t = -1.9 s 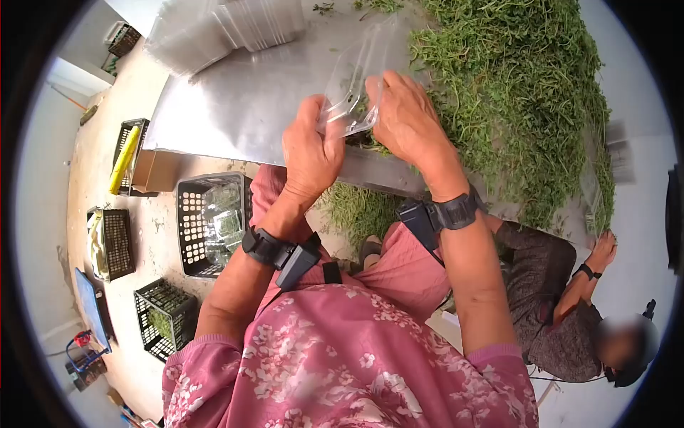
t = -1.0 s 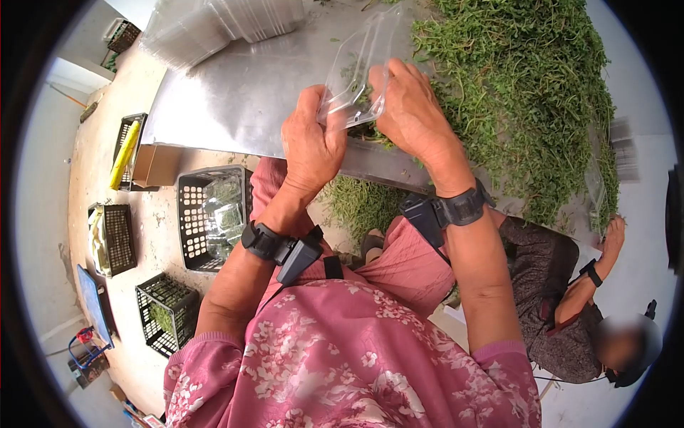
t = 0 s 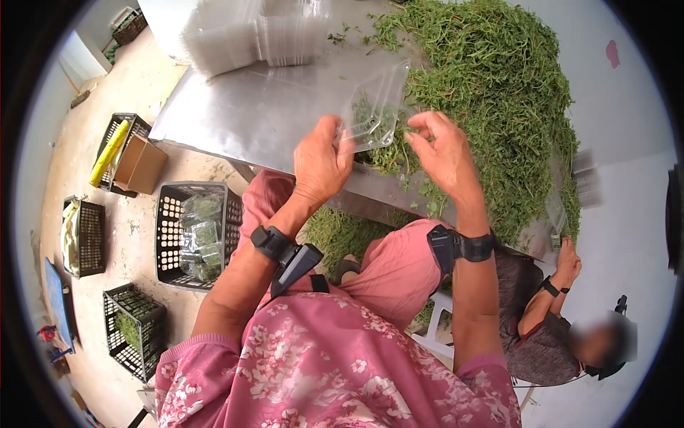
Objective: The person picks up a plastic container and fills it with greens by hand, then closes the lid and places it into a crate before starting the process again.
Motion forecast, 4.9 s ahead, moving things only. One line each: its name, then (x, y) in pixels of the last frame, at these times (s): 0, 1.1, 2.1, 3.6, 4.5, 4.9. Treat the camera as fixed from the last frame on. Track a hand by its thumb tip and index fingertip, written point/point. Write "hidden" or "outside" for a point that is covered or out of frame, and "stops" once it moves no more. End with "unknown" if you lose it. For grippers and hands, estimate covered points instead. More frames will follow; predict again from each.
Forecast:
small bunch of greens: hidden hidden (478, 154) (460, 139) (395, 140) (373, 152)
right hand: (408, 138)/(414, 126) (382, 141)/(381, 139) (477, 160)/(482, 153) (463, 144)/(461, 134) (395, 137)/(396, 131) (378, 156)/(377, 149)

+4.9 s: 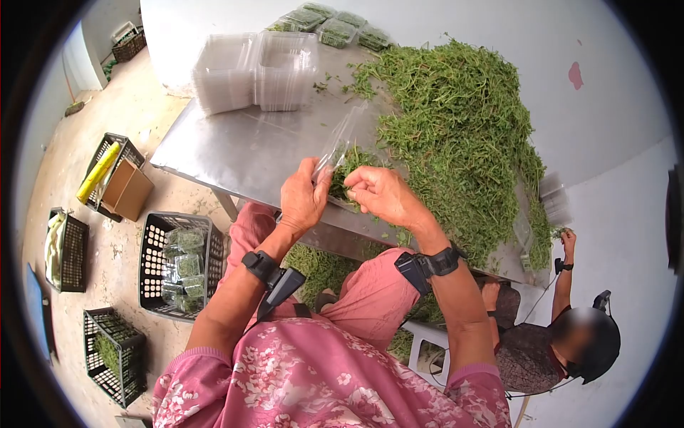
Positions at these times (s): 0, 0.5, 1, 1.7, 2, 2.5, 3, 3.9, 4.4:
small bunch of greens: (348, 188) (351, 176) (350, 180) (350, 174) hidden hidden hidden hidden hidden
right hand: (353, 192)/(352, 186) (364, 179)/(361, 163) (358, 184)/(356, 178) (357, 180)/(358, 170) (346, 187)/(338, 180) (360, 179)/(357, 162) (356, 176)/(349, 171) (442, 177)/(448, 156) (438, 169)/(441, 159)

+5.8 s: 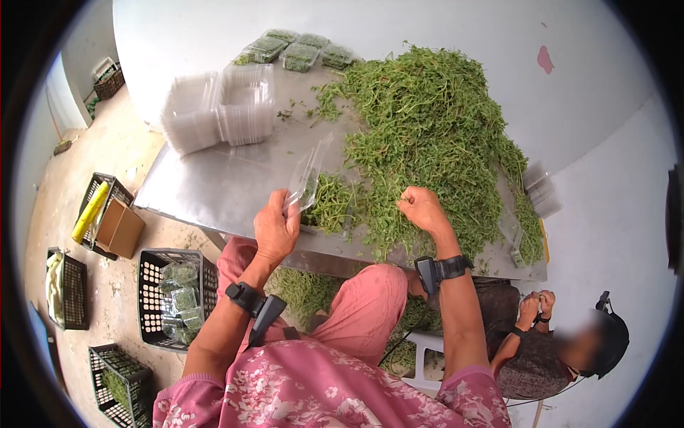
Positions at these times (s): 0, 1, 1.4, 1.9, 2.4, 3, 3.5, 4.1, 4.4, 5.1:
small bunch of greens: (402, 202) (394, 199) (386, 199) (355, 191) (334, 192) hidden hidden hidden hidden hidden
right hand: (397, 204)/(406, 205) (393, 206)/(402, 203) (383, 203)/(395, 206) (352, 186)/(363, 194) (337, 193)/(342, 181) (321, 198)/(322, 192) (323, 218)/(315, 209) (357, 193)/(359, 179) (353, 194)/(353, 189) (342, 209)/(341, 205)

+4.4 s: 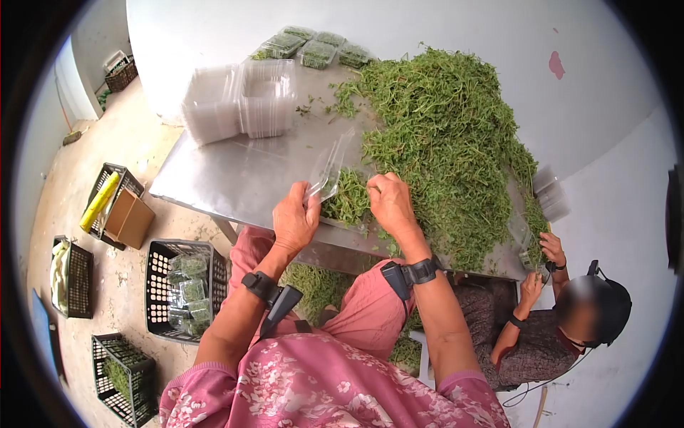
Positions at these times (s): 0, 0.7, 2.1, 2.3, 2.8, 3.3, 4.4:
small bunch of greens: hidden hidden hidden hidden (426, 184) (410, 188) (387, 180)
right hand: (371, 189)/(371, 183) (361, 203)/(359, 199) (382, 185)/(378, 171) (417, 182)/(431, 179) (423, 186)/(428, 186) (411, 190)/(415, 189) (383, 182)/(388, 173)

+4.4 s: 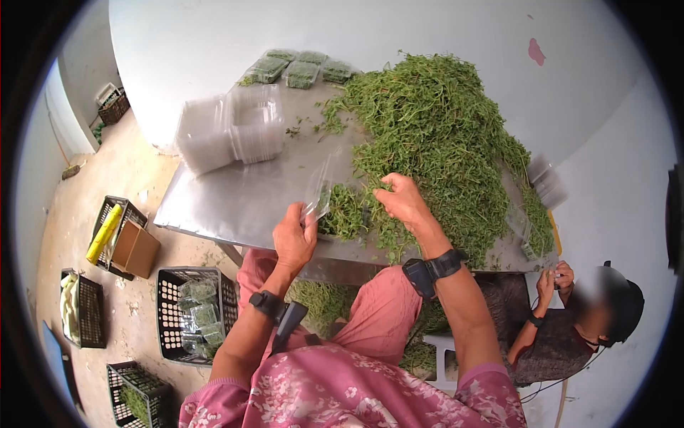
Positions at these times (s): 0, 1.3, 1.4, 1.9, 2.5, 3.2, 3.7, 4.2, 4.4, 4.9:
small bunch of greens: (378, 190) (341, 200) (339, 199) hidden hidden hidden hidden hidden hidden hidden
right hand: (374, 193)/(378, 184) (352, 206)/(349, 205) (350, 205)/(345, 198) (339, 209)/(340, 208) (368, 191)/(371, 185) (346, 186)/(349, 179) (358, 205)/(371, 192) (354, 230)/(360, 219) (357, 228)/(359, 220) (348, 228)/(352, 228)

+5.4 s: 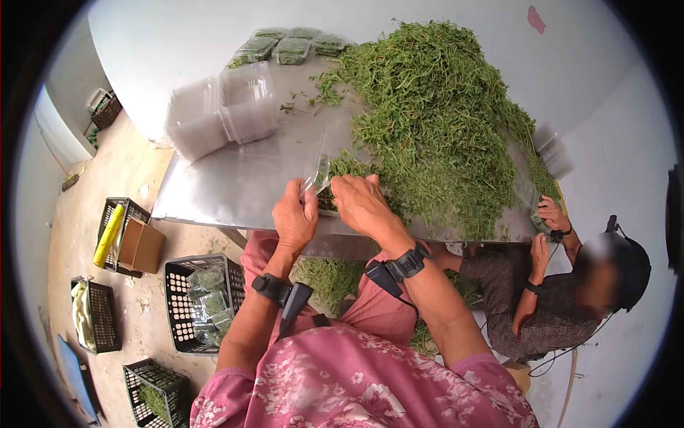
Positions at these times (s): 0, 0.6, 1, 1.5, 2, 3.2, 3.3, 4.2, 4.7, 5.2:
small bunch of greens: hidden hidden hidden hidden hidden (416, 154) (416, 145) (384, 143) (422, 166) (415, 177)
right hand: (339, 198)/(342, 194) (343, 195)/(340, 191) (342, 192)/(338, 191) (346, 192)/(342, 193) (338, 187)/(330, 187) (410, 161)/(418, 160) (409, 155)/(416, 153) (387, 151)/(388, 143) (418, 165)/(422, 162) (412, 179)/(419, 176)

